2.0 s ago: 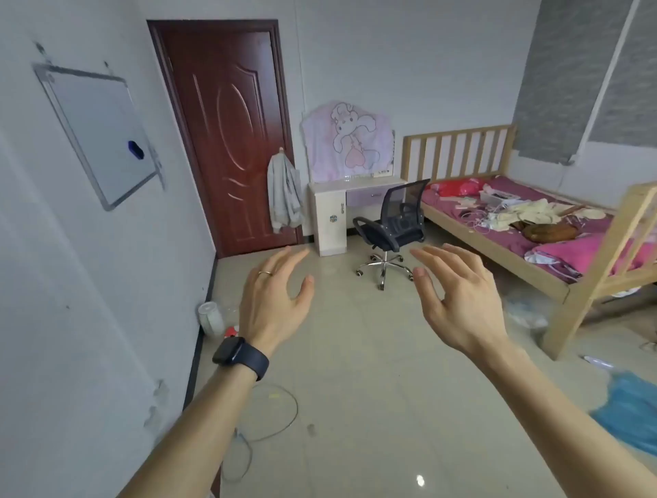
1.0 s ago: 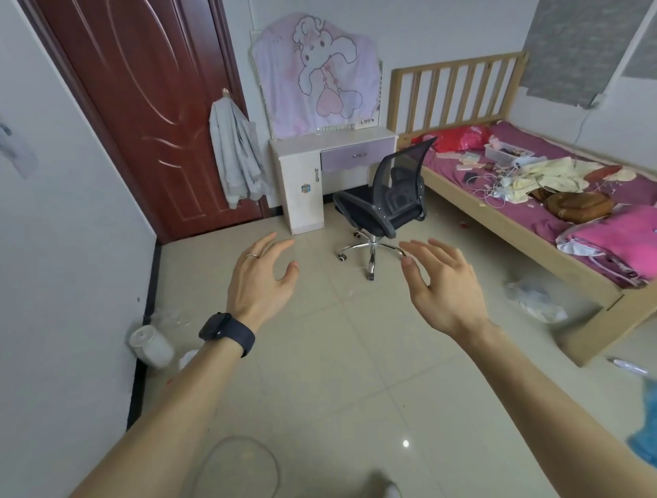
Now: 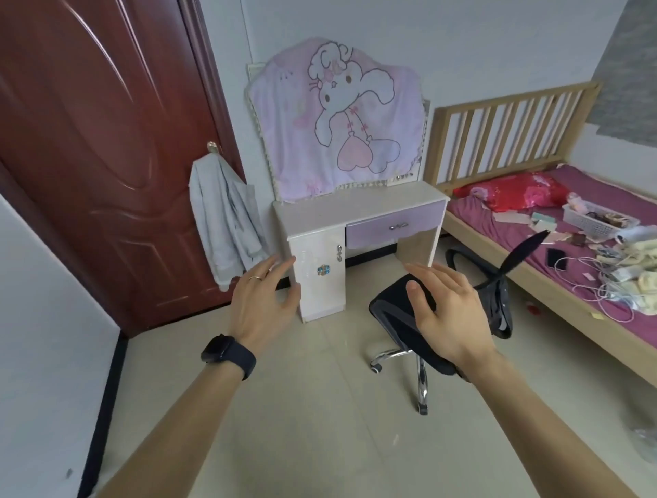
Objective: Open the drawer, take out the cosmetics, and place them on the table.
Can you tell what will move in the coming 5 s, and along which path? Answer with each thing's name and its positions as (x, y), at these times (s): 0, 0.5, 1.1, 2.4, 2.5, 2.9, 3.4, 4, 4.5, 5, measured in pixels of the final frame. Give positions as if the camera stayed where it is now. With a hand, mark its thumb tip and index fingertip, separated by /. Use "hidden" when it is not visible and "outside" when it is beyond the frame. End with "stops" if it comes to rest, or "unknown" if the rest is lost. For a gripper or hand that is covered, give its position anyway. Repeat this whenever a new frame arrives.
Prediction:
lilac-fronted drawer: (396, 226) (396, 226) (396, 226) (399, 221) (399, 221) (400, 225) (400, 229) (402, 241) (403, 247) (403, 247)
left hand: (294, 285)/(292, 259) (317, 210)/(315, 195) (335, 194)/(335, 187) (365, 213)/(368, 209) stops
right hand: (415, 286)/(408, 270) (389, 209)/(388, 204) (379, 185)/(379, 184) (386, 212)/(389, 223) (385, 211)/(390, 224) (389, 215)/(393, 229) (387, 222)/(402, 224) (396, 234)/(407, 234) (396, 239)/(405, 239) (395, 240)/(404, 238)

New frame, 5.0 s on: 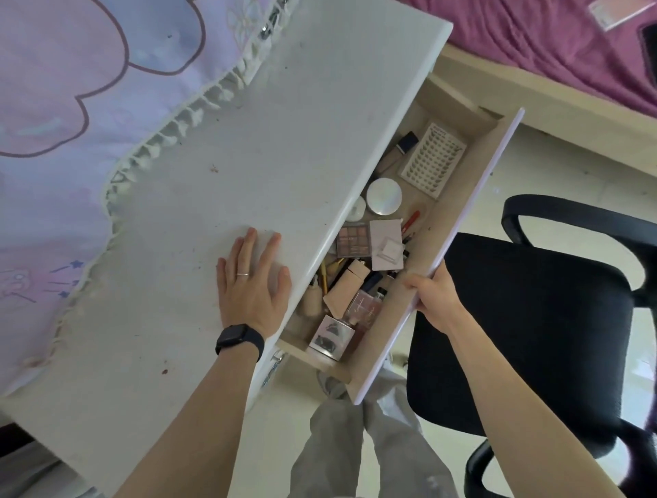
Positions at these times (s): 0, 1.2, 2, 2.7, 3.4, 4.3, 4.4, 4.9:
lilac-fronted drawer: (400, 246) (411, 238) stops
square silver compact: (332, 338) (327, 334) (328, 334) (218, 362) (40, 402) (53, 398) stops
small brown compact with clear lid: (362, 309) (362, 309) (357, 313) (274, 307) (80, 350) (85, 357) stops
left hand: (278, 269)/(272, 238) (336, 350)/(335, 317) (341, 364)/(329, 327) (245, 379)/(202, 339) (66, 422)/(38, 384) (68, 419)/(25, 404) (67, 418)/(24, 403) (213, 406)/(192, 382)
right hand: (401, 280)/(414, 256) (387, 318)/(381, 295) (358, 320)/(376, 293) (266, 330)/(271, 307) (64, 376)/(85, 328) (92, 368)/(70, 335) (91, 366)/(68, 328) (268, 375)/(257, 350)

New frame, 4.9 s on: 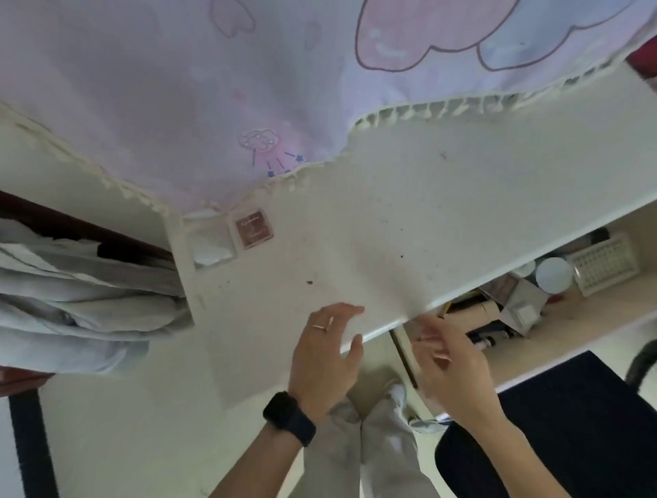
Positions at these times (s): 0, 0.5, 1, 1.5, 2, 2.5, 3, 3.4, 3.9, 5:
pink blush compact: hidden hidden hidden (456, 362) (450, 340) (424, 308) (384, 263) (368, 240) (364, 239) (293, 220)
pink lip gloss and black-and-white tube: (491, 338) (491, 338) (491, 338) (493, 358) (461, 375) (440, 368) (499, 324) (448, 174) (433, 148) (428, 159)
left hand: (358, 338)/(361, 307) (437, 371)/(439, 342) (430, 362)/(431, 348) (445, 358)/(441, 353) (450, 338)/(447, 335) (426, 305)/(421, 304) (383, 254)/(378, 255) (368, 231)/(365, 235) (368, 229)/(362, 232) (239, 261)/(224, 236)
right hand: (415, 345)/(416, 318) (495, 373)/(487, 360) (486, 364)/(487, 341) (479, 359)/(479, 351) (456, 376)/(446, 361) (444, 369)/(429, 356) (480, 326)/(464, 325) (444, 181)/(444, 170) (428, 145)/(445, 154) (301, 216)/(306, 216)

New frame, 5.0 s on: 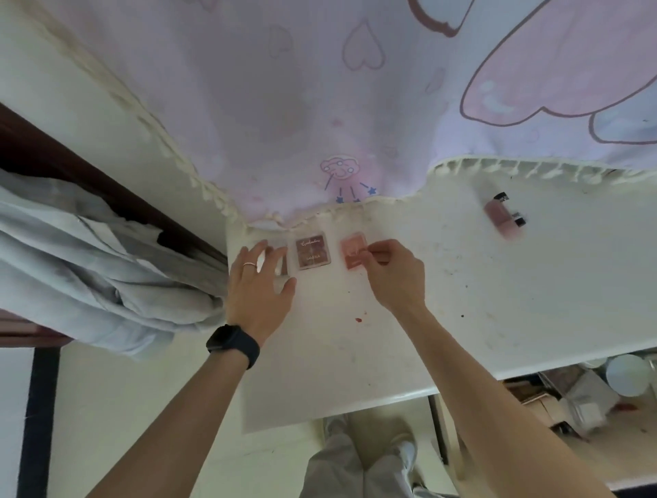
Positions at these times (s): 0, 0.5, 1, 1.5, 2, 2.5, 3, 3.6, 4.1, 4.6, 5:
long mirrored palette: (591, 404) (591, 404) (591, 404) (591, 404) (592, 399) (584, 407) (591, 446) (370, 308) (282, 309) stops
tiny clear square case: (591, 416) (591, 416) (591, 416) (591, 416) (593, 409) (604, 434) (619, 470) (505, 398) (372, 300) (324, 295) (329, 296)
left hand: (291, 279)/(282, 251) (291, 280)/(286, 248) (307, 290)/(300, 254) (544, 463)/(563, 450) (540, 441)/(560, 411) (568, 418)/(549, 388) (581, 429)/(578, 418) (403, 328)/(365, 305) (295, 332)/(279, 288) (288, 332)/(276, 286) (288, 332)/(280, 288)
right hand: (364, 249)/(367, 249) (366, 241)/(371, 240) (403, 293)/(400, 279) (574, 485)/(575, 474) (595, 404)/(621, 419) (576, 396)/(582, 400) (623, 450)/(611, 440) (479, 386)/(488, 377) (362, 311)/(370, 271) (321, 306)/(317, 275) (332, 309)/(322, 275)

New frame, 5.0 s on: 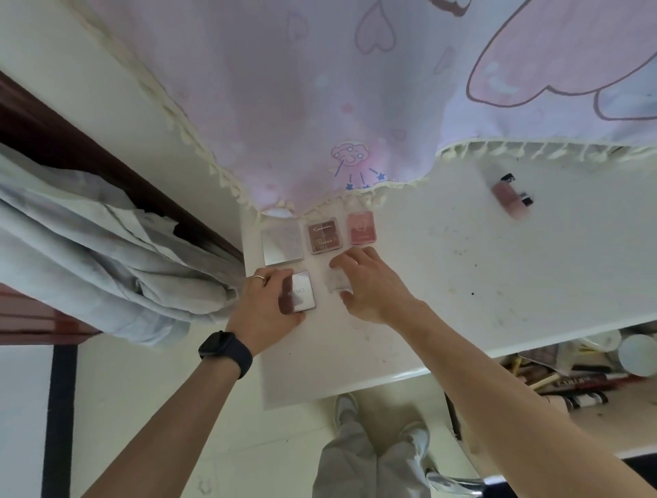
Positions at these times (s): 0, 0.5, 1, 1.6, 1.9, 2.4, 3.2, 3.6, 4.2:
long mirrored palette: (293, 293) (278, 295) stops
brown nine-pan eyeshadow palette: (541, 356) (541, 356) (541, 356) (538, 369) (548, 388) (456, 388) (293, 357) (290, 357) (273, 351)
frosted square palette: (571, 354) (571, 354) (571, 354) (580, 372) (635, 404) (565, 404) (338, 344) (341, 344) (354, 345)
left hand: (302, 313)/(292, 272) (358, 326)/(362, 290) (540, 421)/(554, 385) (527, 392)/(550, 365) (560, 410)/(554, 359) (478, 419)/(468, 356) (302, 383)/(291, 330) (301, 383)/(292, 332) (353, 387)/(350, 347)
right hand: (343, 290)/(332, 258) (428, 314)/(426, 286) (593, 419)/(596, 399) (584, 370)/(586, 381) (647, 411)/(648, 396) (562, 421)/(571, 380) (349, 341)/(351, 309) (347, 367)/(351, 310) (404, 385)/(405, 336)

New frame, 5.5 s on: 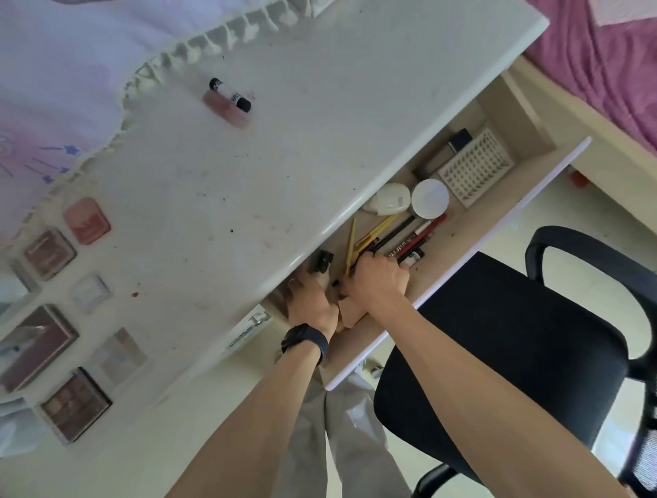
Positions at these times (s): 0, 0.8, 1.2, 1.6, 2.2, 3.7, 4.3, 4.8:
foundation bottle with black pump: (319, 273) (271, 227) (162, 173) (128, 153) (114, 134) stops
white bottle with silver cap: (388, 199) (380, 210) (368, 238) (293, 190) (170, 113) (151, 103) stops
round white powder jar: (429, 198) (429, 198) (429, 198) (429, 198) (429, 198) (429, 198) (428, 198) (431, 246)
left hand: (327, 304)/(300, 266) (292, 244)/(273, 215) (196, 186)/(169, 170) (154, 163)/(136, 151) (146, 151)/(122, 141) (327, 269)/(329, 246) (377, 299)/(377, 279) (421, 224)/(412, 224)
right hand: (347, 272)/(367, 265) (383, 228)/(382, 197) (359, 257)/(364, 220) (275, 192)/(273, 176) (161, 129)/(159, 103) (382, 266)/(379, 252) (413, 218)/(444, 191) (419, 278)/(441, 229)

